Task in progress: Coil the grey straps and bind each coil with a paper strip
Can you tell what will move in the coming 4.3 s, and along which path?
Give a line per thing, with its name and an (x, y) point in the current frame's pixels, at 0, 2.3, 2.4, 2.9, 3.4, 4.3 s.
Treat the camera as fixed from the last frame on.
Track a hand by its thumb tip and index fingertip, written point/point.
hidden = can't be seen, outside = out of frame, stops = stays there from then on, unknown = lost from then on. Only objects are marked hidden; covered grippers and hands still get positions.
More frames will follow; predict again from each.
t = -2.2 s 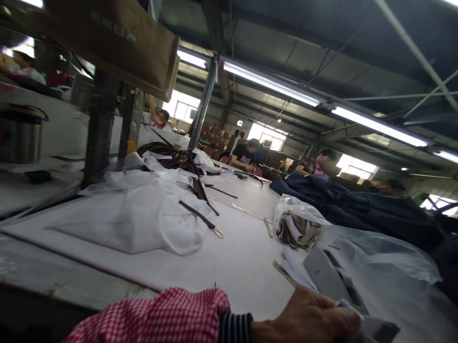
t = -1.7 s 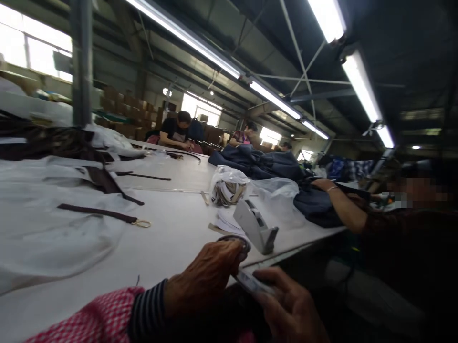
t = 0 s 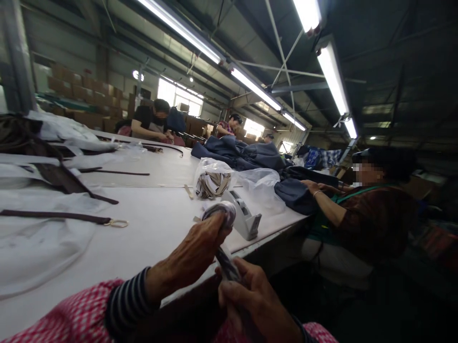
grey strap in plastic sleeve: (220, 219) (175, 223) (164, 229) (163, 248) (163, 241) (170, 236)
left hand: (230, 228)/(229, 234) (165, 188)/(168, 216) (164, 198)/(164, 220) (156, 258)/(155, 257) (154, 256)/(167, 245) (174, 249)/(169, 251)
right hand: (224, 280)/(221, 279) (183, 218)/(181, 219) (178, 223)/(178, 225) (167, 267)/(169, 246) (171, 252)/(167, 249) (186, 238)/(183, 235)

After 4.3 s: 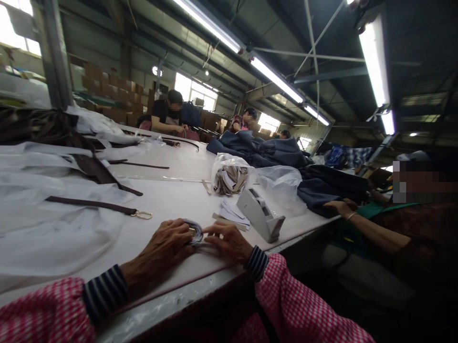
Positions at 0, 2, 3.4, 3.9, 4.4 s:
grey strap in plastic sleeve: (192, 232) (199, 220) hidden hidden (195, 230)
paper strip: (228, 223) (216, 227) hidden hidden hidden
left hand: (196, 246)/(191, 247) (200, 208)/(204, 218) unknown
right hand: (207, 236)/(204, 232) (221, 224)/(224, 231) unknown

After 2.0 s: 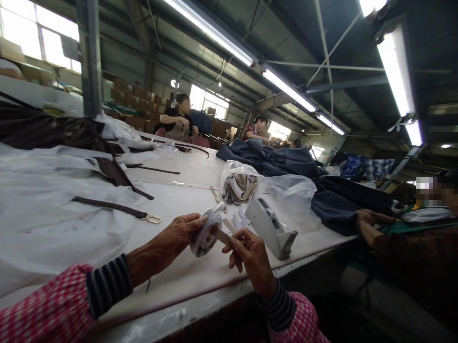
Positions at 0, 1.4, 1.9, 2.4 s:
grey strap in plastic sleeve: (208, 230) hidden hidden (203, 240)

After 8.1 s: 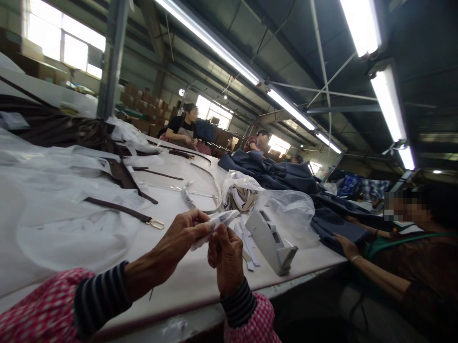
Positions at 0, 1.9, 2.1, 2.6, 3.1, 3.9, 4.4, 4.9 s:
grey strap in plastic sleeve: (197, 204) (191, 199) (184, 199) (212, 212) (298, 176) (308, 266) (282, 259) (286, 271)
grey strap in plastic sleeve: (210, 175) (210, 175) (210, 175) (210, 248) (235, 279) (264, 314) (264, 314) hidden
left hand: (219, 221)/(212, 228) (185, 230)/(181, 242) (179, 233)/(187, 220) (203, 268)/(184, 275) unknown
right hand: (222, 222)/(215, 235) (188, 209)/(190, 204) (185, 216)/(184, 219) (215, 220)/(218, 222) (292, 155)/(270, 152) (401, 328)/(362, 312) unknown

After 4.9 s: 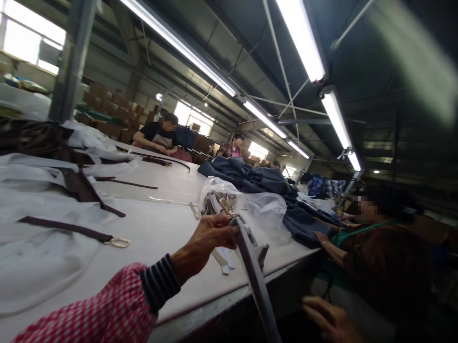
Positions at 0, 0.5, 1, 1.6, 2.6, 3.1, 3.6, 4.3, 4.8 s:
grey strap in plastic sleeve: (250, 267) (247, 245) (249, 265) (251, 272) (267, 266) (243, 275) (242, 279) (213, 264) (213, 244)
left hand: (243, 227)/(241, 229) (237, 218)/(234, 224) (245, 269)/(237, 276) (246, 270)/(231, 282) (271, 277)/(273, 297) unknown
right hand: (295, 298)/(289, 298) (254, 253)/(249, 272) (256, 260)/(263, 287) (255, 264)/(273, 285) (275, 249)/(264, 245) (255, 331)/outside (248, 268)/(245, 253) (227, 312)/(224, 306) (208, 277)/(202, 261)

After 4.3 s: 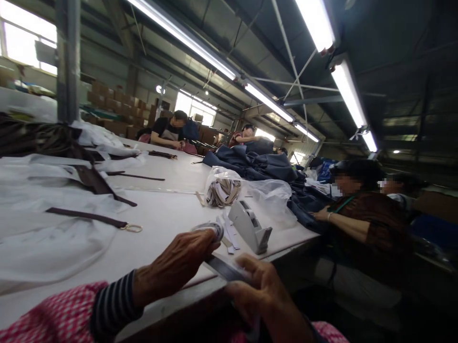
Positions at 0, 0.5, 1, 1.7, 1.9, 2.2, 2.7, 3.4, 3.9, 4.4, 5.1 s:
grey strap in plastic sleeve: (213, 243) (212, 225) (212, 261) (205, 204) (199, 196) (193, 188) (182, 244) (181, 264) (180, 265) (179, 260) (163, 252)
left hand: (220, 247)/(211, 257) (221, 206)/(224, 227) (221, 276)/(210, 282) (197, 180)/(212, 190) (189, 167)/(204, 180) (202, 185)/(207, 190) (193, 263)/(177, 263) (180, 280)/(180, 272) (182, 281)/(178, 272) (180, 281)/(177, 275) (158, 270)/(170, 258)
right hand: (225, 281)/(225, 277) (210, 254)/(205, 242) (233, 254)/(236, 251) (206, 242)/(211, 233) (210, 236)/(204, 235) (189, 250)/(173, 262) (202, 260)/(204, 250) (196, 272)/(183, 256) (188, 277)/(178, 259) (186, 277)/(175, 263) (166, 268)/(168, 259)

